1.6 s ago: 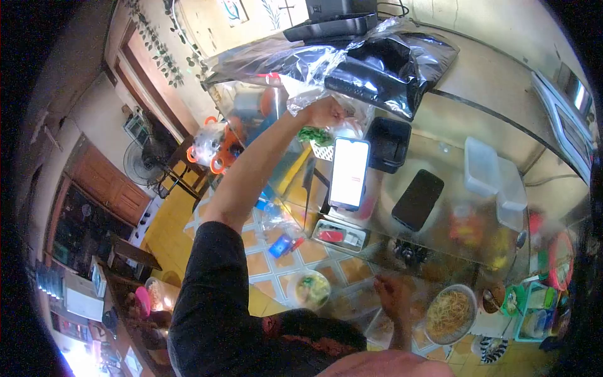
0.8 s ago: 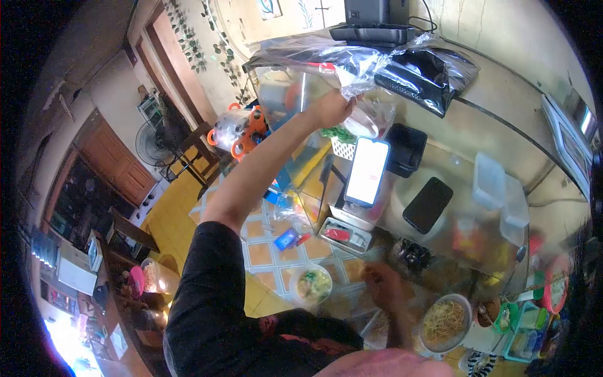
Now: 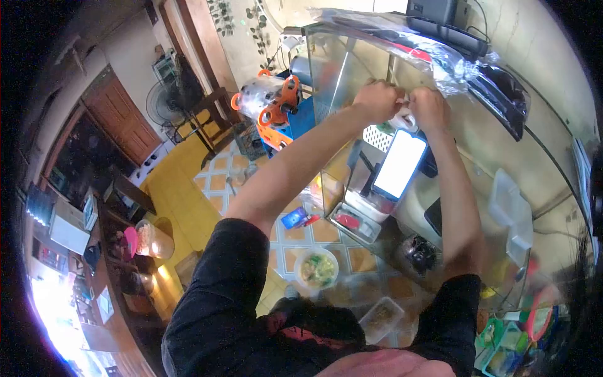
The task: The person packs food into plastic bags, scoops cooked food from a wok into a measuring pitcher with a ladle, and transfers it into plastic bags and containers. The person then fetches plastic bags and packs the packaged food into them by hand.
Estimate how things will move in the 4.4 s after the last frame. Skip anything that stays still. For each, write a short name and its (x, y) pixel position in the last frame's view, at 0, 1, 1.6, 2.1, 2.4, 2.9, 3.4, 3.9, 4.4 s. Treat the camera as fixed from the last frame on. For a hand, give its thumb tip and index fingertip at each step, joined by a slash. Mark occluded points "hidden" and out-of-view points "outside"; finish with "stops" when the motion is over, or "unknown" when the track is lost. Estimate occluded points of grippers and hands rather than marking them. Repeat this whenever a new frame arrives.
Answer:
clear plastic food bag: (405, 111) (438, 215) (330, 287) (315, 278) (318, 274) (348, 226) (346, 225) (310, 262) (286, 267)
pack of clear plastic bags: (401, 114) (414, 113) (403, 112) stops
left hand: (398, 102)/(397, 97) (399, 131)/(401, 105) (306, 264)/(309, 257) (311, 263)/(311, 261) (308, 263)/(298, 261) (325, 245)/(319, 243) (322, 243)/(319, 240) (296, 252)/(298, 251) (272, 274)/(267, 266)
right hand: (415, 99)/(415, 98) (492, 226)/(489, 227) (353, 265)/(357, 258) (325, 261)/(336, 259) (333, 275)/(340, 271) (370, 207)/(399, 184) (369, 207)/(394, 184) (328, 263)/(327, 255) (285, 293)/(283, 283)

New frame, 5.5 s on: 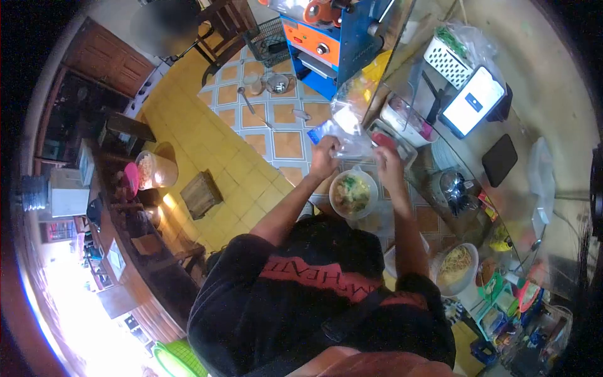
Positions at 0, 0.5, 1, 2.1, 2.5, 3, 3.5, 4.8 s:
clear plastic food bag: (351, 138) (352, 162) (356, 159) (344, 164) (337, 173) (328, 186) (326, 190) (322, 188)
translucent measuring pitcher: (353, 194) (354, 197) (352, 197) (343, 198) (345, 203) (352, 212) (360, 214) (362, 208)
left hand: (344, 149)/(335, 146) (333, 183)/(334, 169) (332, 185)/(339, 169) (327, 207)/(327, 175) (338, 210)/(329, 191) (345, 212)/(332, 198) (347, 206)/(334, 202) (338, 199)/(334, 199)
right hand: (376, 156)/(375, 151) (372, 202)/(380, 186) (346, 211)/(368, 177) (341, 215)/(362, 180) (347, 211)/(365, 179) (359, 210)/(367, 183) (368, 202)/(368, 179) (359, 185)/(365, 175)

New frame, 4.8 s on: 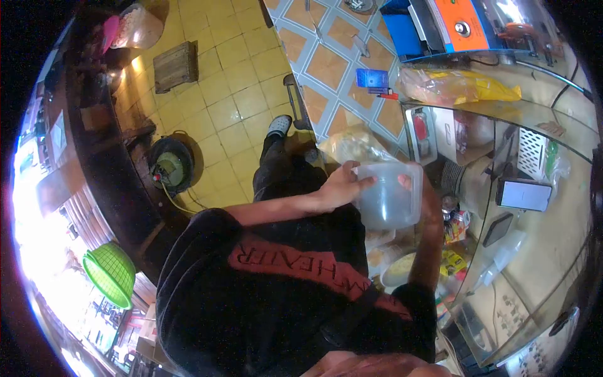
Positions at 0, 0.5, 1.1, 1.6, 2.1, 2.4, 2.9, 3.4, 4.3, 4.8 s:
clear plastic food bag: (356, 148) (358, 148) (363, 146) (377, 149) (359, 152) (361, 154) (374, 154) (390, 167) (389, 155) (369, 142)
translucent measuring pitcher: (388, 196) (388, 197) (377, 191) (385, 188) (361, 78) (343, 75) stops
left hand: (374, 176)/(357, 163) (366, 165)/(363, 163) (359, 158)/(356, 162) (368, 156)/(365, 160) (356, 162)/(359, 162) (358, 162)/(358, 163) (360, 155)/(360, 156) (375, 156)/(378, 157) (401, 148)/(396, 144) (387, 177)/(403, 167)
right hand: (400, 174)/(404, 163) (401, 185)/(409, 162) (380, 215)/(408, 174) (380, 217)/(419, 189) (359, 117)/(407, 93) (354, 110)/(386, 77) (385, 175)/(391, 149) (418, 167)/(420, 160) (431, 178)/(429, 162) (376, 139)/(383, 122)

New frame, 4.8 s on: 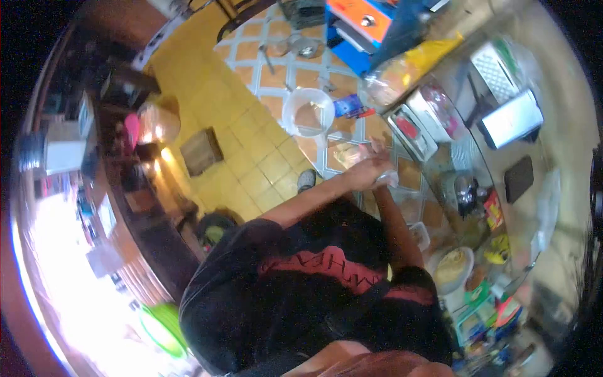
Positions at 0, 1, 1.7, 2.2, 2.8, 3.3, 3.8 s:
clear plastic food bag: (356, 157) (371, 145) (364, 150) (356, 162) (360, 162) (363, 164) (367, 169)
left hand: (381, 181)/(391, 166) (372, 151)/(374, 145) (366, 148)/(366, 142) (363, 147)/(369, 154) (372, 158)/(378, 164) (376, 169)/(376, 172) (366, 168)/(371, 176)
right hand: (364, 153)/(366, 137) (374, 142)/(375, 139) (370, 143)/(369, 137) (361, 159)/(367, 145) (373, 174)/(369, 165) (376, 177)/(379, 168) (387, 178)/(378, 179)

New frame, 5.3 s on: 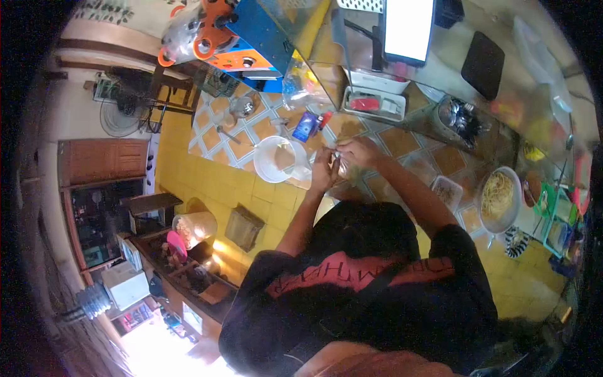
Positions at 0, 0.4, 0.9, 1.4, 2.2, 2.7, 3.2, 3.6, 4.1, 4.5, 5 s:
clear plastic food bag: (345, 165) (342, 163) (338, 168) (334, 168) (347, 166) (372, 161) (364, 150) stops
translucent measuring pitcher: (279, 159) (279, 159) (279, 159) (279, 159) (279, 159) (279, 159) (279, 159) (279, 159) (367, 229) (447, 326) (446, 368)
left hand: (339, 156)/(336, 151) (339, 153)/(338, 147) (345, 156)/(341, 150) (346, 158)/(341, 151) (356, 152)/(360, 144) (372, 152)/(372, 147) (311, 203)/(311, 201) (289, 208)/(286, 201) (339, 245)/(328, 222) (441, 326)/(461, 323) (451, 365)/(459, 363)
right hand: (342, 150)/(339, 145) (342, 153)/(345, 151) (345, 150)/(344, 147) (342, 153)/(345, 153) (360, 158)/(365, 154) (383, 151)/(383, 152) (324, 164)/(328, 151) (293, 184)/(299, 181) (352, 262)/(354, 257) (441, 320)/(445, 315) (443, 341)/(441, 342)

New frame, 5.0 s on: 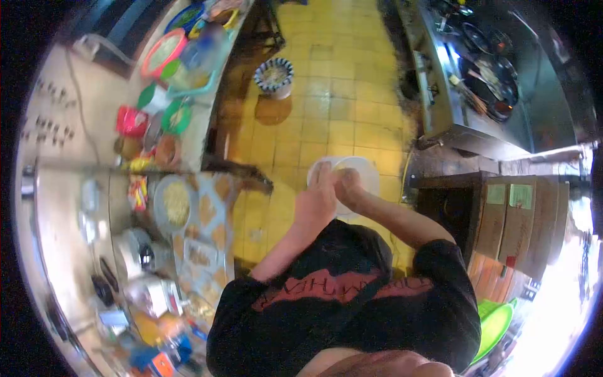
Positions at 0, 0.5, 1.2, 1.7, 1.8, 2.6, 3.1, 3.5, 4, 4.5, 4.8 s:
translucent measuring pitcher: (344, 184) (398, 106) (480, 96) (481, 118) (486, 116) (490, 113) stops
long metal ladle: (482, 85) (482, 85) (482, 85) (482, 85) (482, 85) (486, 88) (499, 87) (503, 94) (492, 78) (508, 100) (509, 109)
left hand: (332, 181)/(328, 161) (382, 92)/(384, 82) (474, 83)/(476, 82) (477, 106)/(480, 104) (481, 105)/(484, 102) (464, 39)/(462, 40) (468, 62)/(464, 64) (469, 63)/(467, 65) (467, 58)/(466, 57) (463, 50)/(463, 50) (463, 54)/(463, 53)
right hand: (337, 181)/(341, 183) (386, 122)/(386, 124) (549, 72)/(543, 58) (548, 109)/(550, 116) (536, 117)/(538, 125) (476, 78)/(476, 82) (496, 80)/(500, 85) (497, 87)/(503, 91) (481, 71)/(490, 77) (488, 89)/(498, 97) (493, 101)/(502, 110)

